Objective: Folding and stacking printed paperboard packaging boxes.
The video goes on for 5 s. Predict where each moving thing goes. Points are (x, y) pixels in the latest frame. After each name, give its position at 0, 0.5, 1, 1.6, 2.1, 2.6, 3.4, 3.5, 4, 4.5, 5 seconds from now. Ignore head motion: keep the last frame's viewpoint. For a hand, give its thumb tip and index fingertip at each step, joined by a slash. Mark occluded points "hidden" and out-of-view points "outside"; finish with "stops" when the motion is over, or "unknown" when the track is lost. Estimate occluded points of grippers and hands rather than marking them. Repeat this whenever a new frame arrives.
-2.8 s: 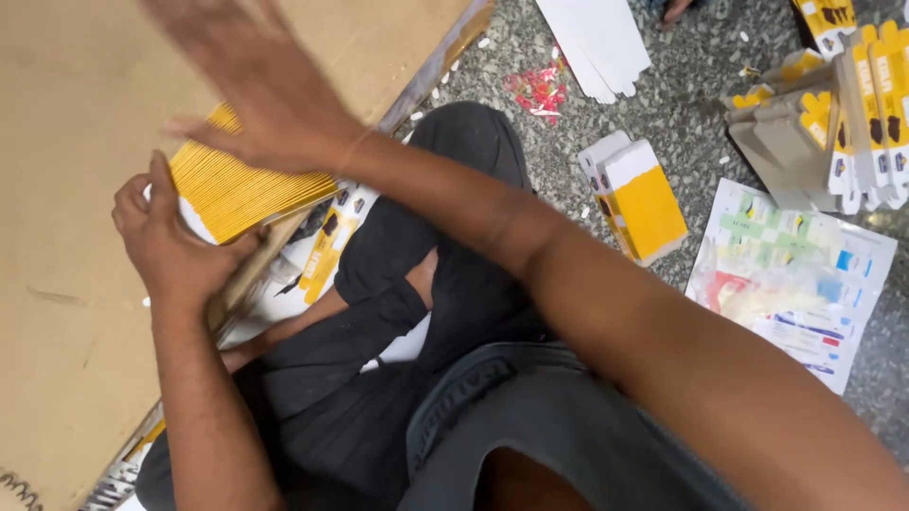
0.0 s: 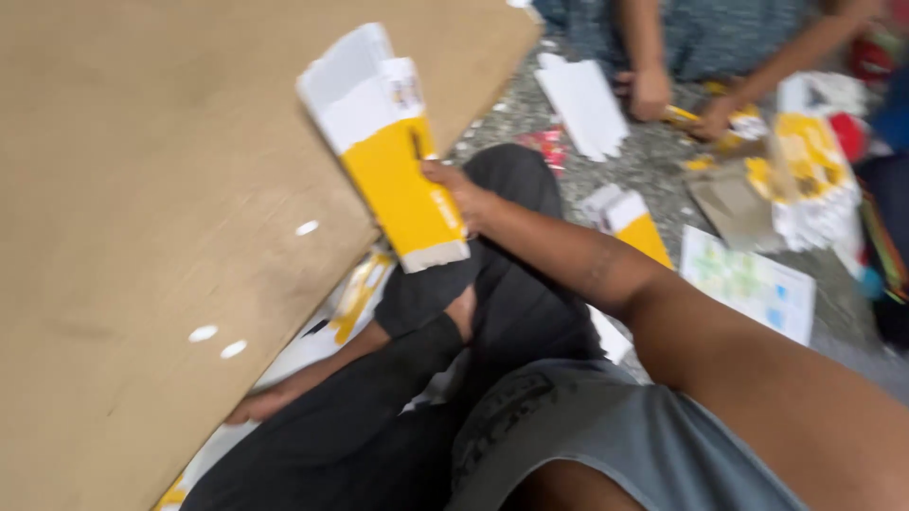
stack of yellow and white flat cartons: (386, 153) (387, 164) (267, 247) (278, 285) (262, 297) (318, 248) (303, 312) (306, 336) (305, 290) (267, 214) (291, 243)
right hand: (424, 164)/(384, 180) (413, 190)/(377, 196) (317, 295)/(288, 299) (325, 320)/(285, 327) (328, 327)/(285, 340) (374, 309)/(318, 273) (376, 355)/(300, 303) (374, 369)/(298, 310) (319, 335)/(305, 264) (302, 251)/(270, 175) (323, 278)/(287, 212)

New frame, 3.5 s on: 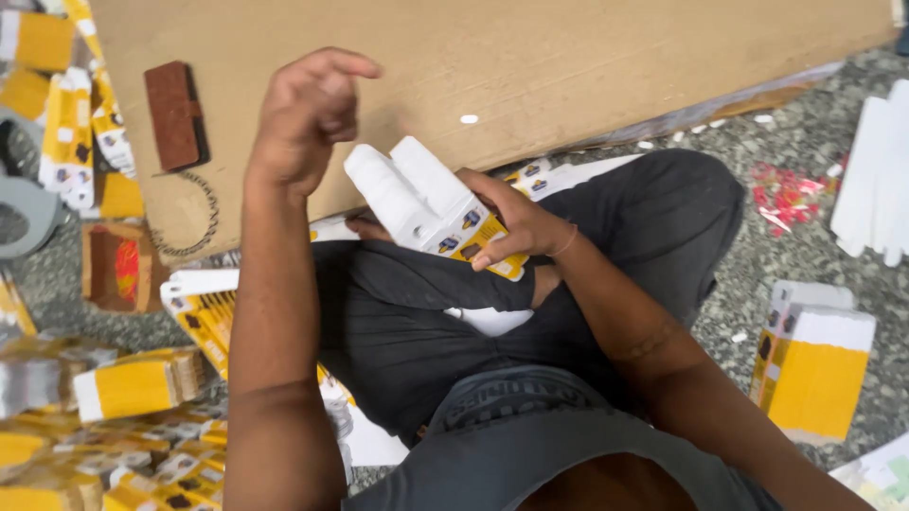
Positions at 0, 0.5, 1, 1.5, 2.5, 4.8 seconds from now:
stack of yellow and white flat cartons: (438, 210) (452, 169) (455, 97) (464, 132) (466, 132) (494, 104)
left hand: (324, 70)/(359, 66) (409, 187)/(429, 166) (476, 157)/(478, 147) (456, 177)/(438, 110) (448, 176)/(431, 115) (468, 153)/(412, 91)
right hand: (476, 265)/(442, 188) (449, 217)/(465, 153) (469, 143)/(471, 63) (474, 172)/(471, 100) (505, 144)/(538, 120) (545, 160)/(581, 42)

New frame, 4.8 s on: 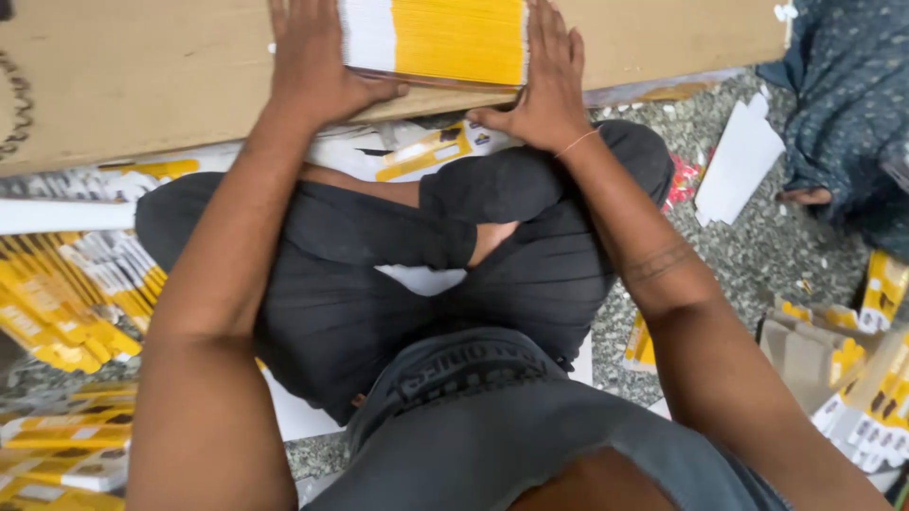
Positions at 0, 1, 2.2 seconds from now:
stack of yellow and white flat cartons: (435, 38) (421, 41) (397, 12)
left hand: (395, 86)/outside (399, 114)/(330, 36) (347, 110)/(313, 53)
right hand: (471, 118)/(532, 4) (456, 101)/outside (498, 50)/(544, 3)

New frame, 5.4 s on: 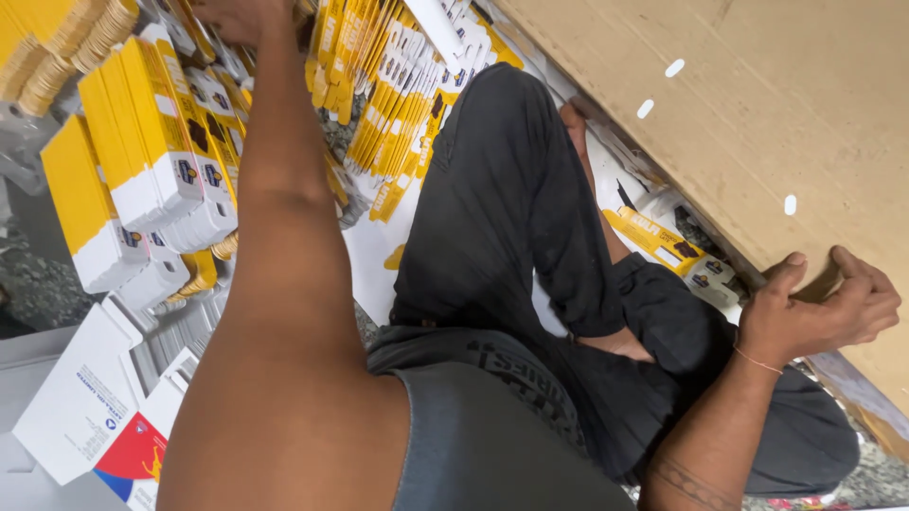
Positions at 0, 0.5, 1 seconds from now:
right hand: (788, 281)/(820, 269) (773, 274)/(806, 259) (801, 267)/(838, 252)

